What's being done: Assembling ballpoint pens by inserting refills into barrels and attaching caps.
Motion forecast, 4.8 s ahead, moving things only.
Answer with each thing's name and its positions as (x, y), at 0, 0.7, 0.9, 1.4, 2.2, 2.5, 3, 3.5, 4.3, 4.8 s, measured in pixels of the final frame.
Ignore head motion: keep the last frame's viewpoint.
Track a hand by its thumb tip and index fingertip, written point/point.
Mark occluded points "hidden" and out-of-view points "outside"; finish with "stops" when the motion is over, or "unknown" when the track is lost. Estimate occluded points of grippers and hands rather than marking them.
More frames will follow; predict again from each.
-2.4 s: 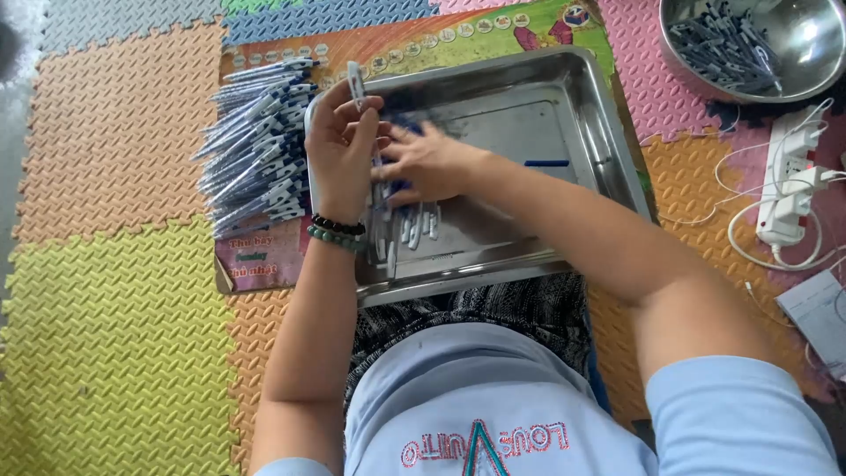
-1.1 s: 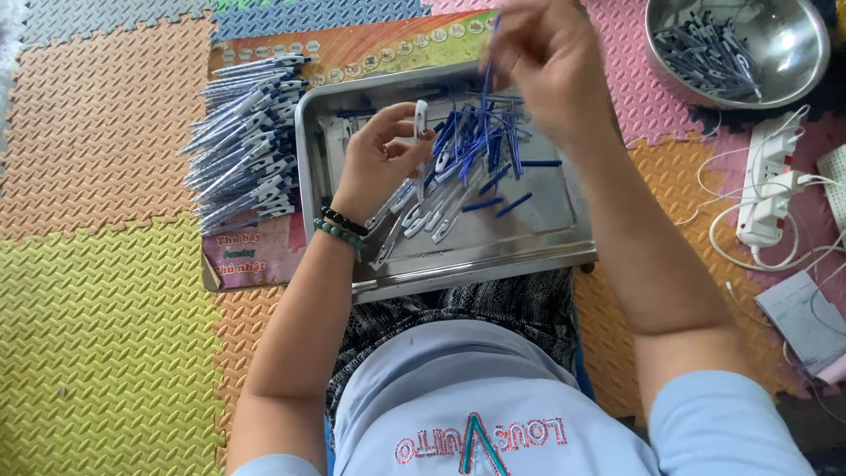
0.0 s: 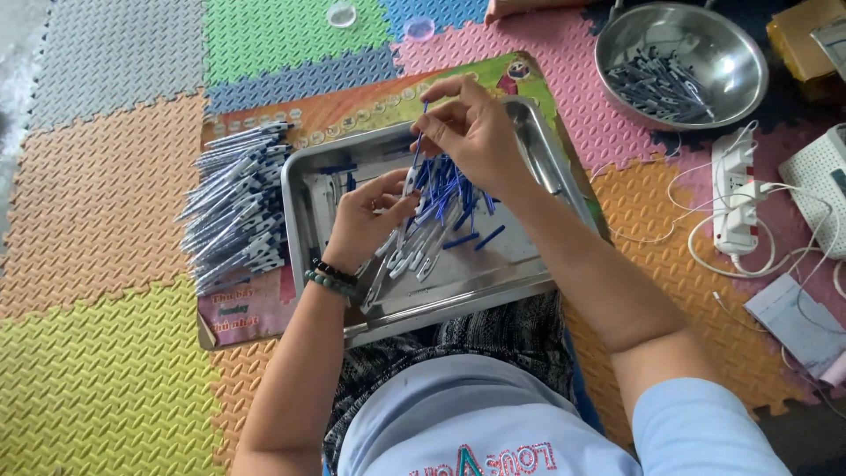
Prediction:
clear pen barrel with white clip: (407, 198) (389, 191) (382, 185) (386, 187) (395, 196) (399, 201) (403, 205) (404, 203) (396, 199) (393, 197)
blue pen plunger cap: (460, 241) (460, 241) (460, 241) (471, 234) (426, 157) (406, 148) (408, 146) (404, 152) (398, 157) hidden
left hand: (416, 200)/(417, 174) (393, 182)/(386, 156) (387, 176)/(379, 151) (390, 179)/(382, 154) (399, 190)/(396, 162) (405, 194)/(402, 168) (410, 198)/(408, 171) (412, 208)/(408, 167) (404, 200)/(404, 169) (402, 197)/(399, 167)
right hand: (419, 122)/(424, 103) (416, 158)/(412, 140) (454, 202)/(456, 198) (475, 245)/(479, 234) (429, 152)/(422, 149) (406, 127)/(408, 120) (413, 125)/(413, 117) (407, 135)/(409, 126) (400, 144)/(398, 141) (398, 157)/(401, 159)

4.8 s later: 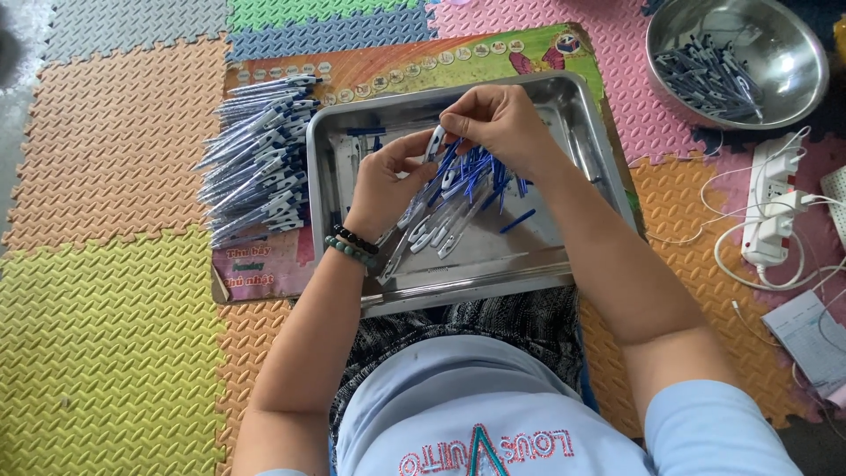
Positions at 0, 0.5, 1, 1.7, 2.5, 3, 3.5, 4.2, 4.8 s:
left hand: (435, 167)/(436, 134) (434, 167)/(434, 135) (434, 169)/(436, 133) (437, 182)/(441, 129) (436, 186)/(436, 132) (441, 187)/(441, 135) stops
right hand: (440, 123)/(442, 126) (440, 124)/(445, 130) (444, 127)/(441, 125) (445, 122)/(449, 129) (449, 121)/(448, 127) (453, 125)/(446, 127) (451, 123)/(448, 124) (451, 122)/(452, 122) (459, 114)/(453, 114)

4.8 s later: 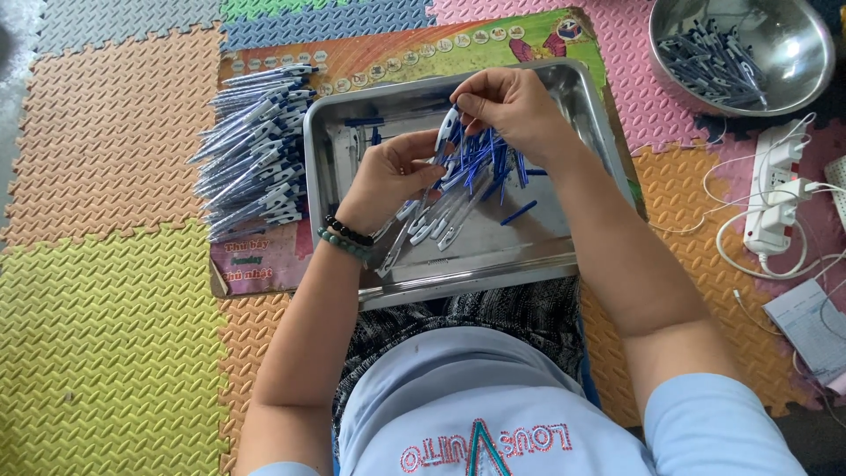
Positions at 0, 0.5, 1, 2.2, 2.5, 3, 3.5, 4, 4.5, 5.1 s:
steel tray: (467, 178) (467, 178) (467, 178) (474, 188) (474, 193) (490, 184) stops
clear pen barrel with white clip: (438, 153) (434, 155) (427, 153) (236, 142) (239, 151) hidden hidden hidden hidden hidden
blue pen plunger cap: (456, 106) (443, 107) (438, 105) hidden hidden hidden hidden hidden hidden hidden
clear pen barrel with white clip: hidden hidden hidden hidden hidden hidden hidden (412, 212) (410, 206) (433, 175)
left hand: (444, 172)/(448, 134) (432, 153)/(446, 139) (425, 149)/(437, 133) (238, 132)/(246, 112) (243, 159)/(248, 140) (363, 161)/(369, 154) (419, 228)/(409, 213) (422, 200)/(417, 186) (414, 199)/(411, 193) (424, 172)/(426, 177)
right hand: (458, 102)/(451, 103) (453, 99)/(443, 102) (447, 102)/(437, 107) (503, 101)/(498, 76) (577, 97)/(586, 71) (516, 119)/(514, 116) (529, 187)/(534, 177) (539, 176)/(538, 171) (457, 263)/(456, 256) (464, 114)/(466, 102)

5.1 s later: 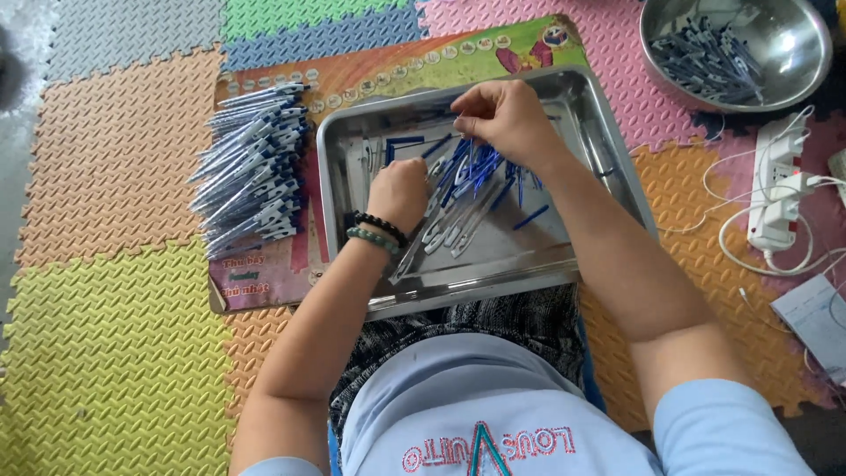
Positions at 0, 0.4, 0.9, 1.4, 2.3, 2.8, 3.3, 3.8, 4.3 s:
clear pen barrel with white clip: (426, 185) (433, 167) (435, 166) (428, 166) (440, 182) stops
thin blue ink refill: hidden hidden hidden hidden (467, 95) (452, 119) hidden hidden hidden
left hand: (417, 183)/(419, 187) (443, 171)/(435, 157) (439, 169)/(437, 146) (432, 173)/(428, 117) (448, 180)/(451, 146) (450, 183)/(453, 147) (447, 177)/(447, 129) (440, 172)/(440, 130) (445, 177)/(444, 134)
right hand: (451, 125)/(452, 113) (448, 109)/(451, 102) (441, 119)/(446, 113) (460, 146)/(460, 146) (467, 85)/(484, 44) (448, 111)/(455, 78) (467, 104)/(463, 103) (554, 150)/(557, 143) (570, 158)/(572, 153)

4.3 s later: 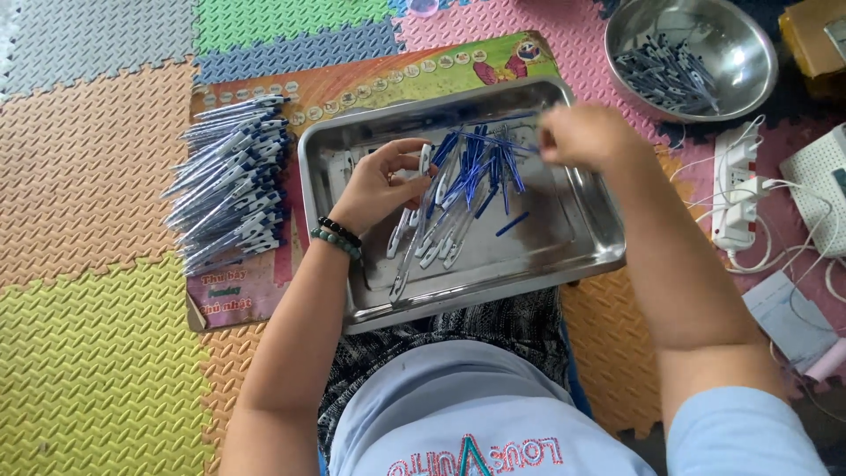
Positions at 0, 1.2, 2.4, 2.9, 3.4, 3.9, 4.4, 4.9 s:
left hand: (429, 184)/(426, 143) (418, 181)/(418, 148) (424, 177)/(427, 158) (426, 179)/(429, 159) (429, 179)/(429, 160) (428, 180)/(429, 161) (431, 186)/(433, 155) (432, 193)/(432, 149)
right hand: (547, 165)/(549, 160) (435, 134)/(434, 131) (435, 119)/(443, 114) (439, 118)/(436, 110) (441, 115)/(435, 110) (440, 117)/(437, 115) (434, 126)/(438, 124) (441, 116)/(445, 118)

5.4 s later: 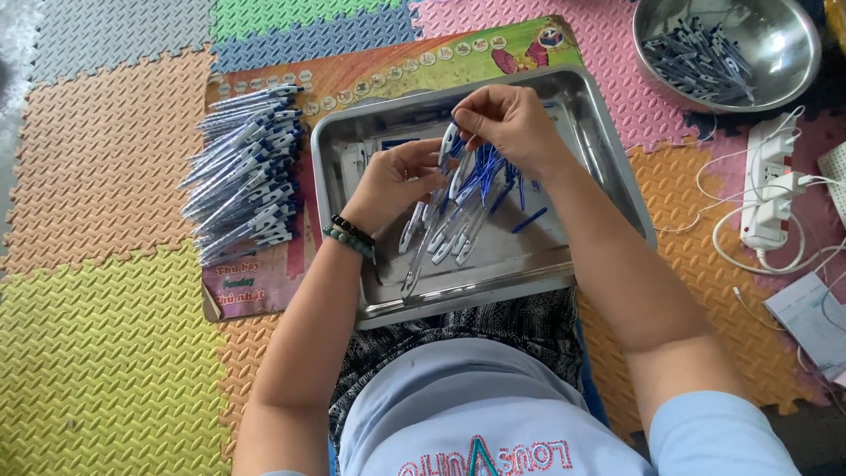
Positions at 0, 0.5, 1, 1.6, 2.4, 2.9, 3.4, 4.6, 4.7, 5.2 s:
clear pen barrel with white clip: (440, 164) (441, 164) (444, 168) (448, 169) (448, 176) (287, 161) (244, 255) stops
clear pen barrel with white clip: hidden hidden hidden hidden hidden (370, 178) (370, 178) (376, 177) (377, 171) (426, 184)
left hand: (447, 180)/(450, 144) (445, 181)/(448, 145) (445, 183)/(447, 149) (447, 186)/(452, 151) (445, 191)/(450, 155) (287, 165)/(294, 144) (246, 265)/(255, 248) (366, 184)/(362, 178) (372, 178)/(368, 166) (431, 194)/(429, 176)
right hand: (454, 117)/(453, 119) (453, 119)/(456, 125) (452, 121)/(461, 128) (458, 122)/(468, 128) (454, 128)/(473, 136) (465, 117)/(474, 119) (457, 133)/(460, 131) (410, 261)/(419, 261) (418, 257)/(422, 257) (428, 129)/(432, 122)

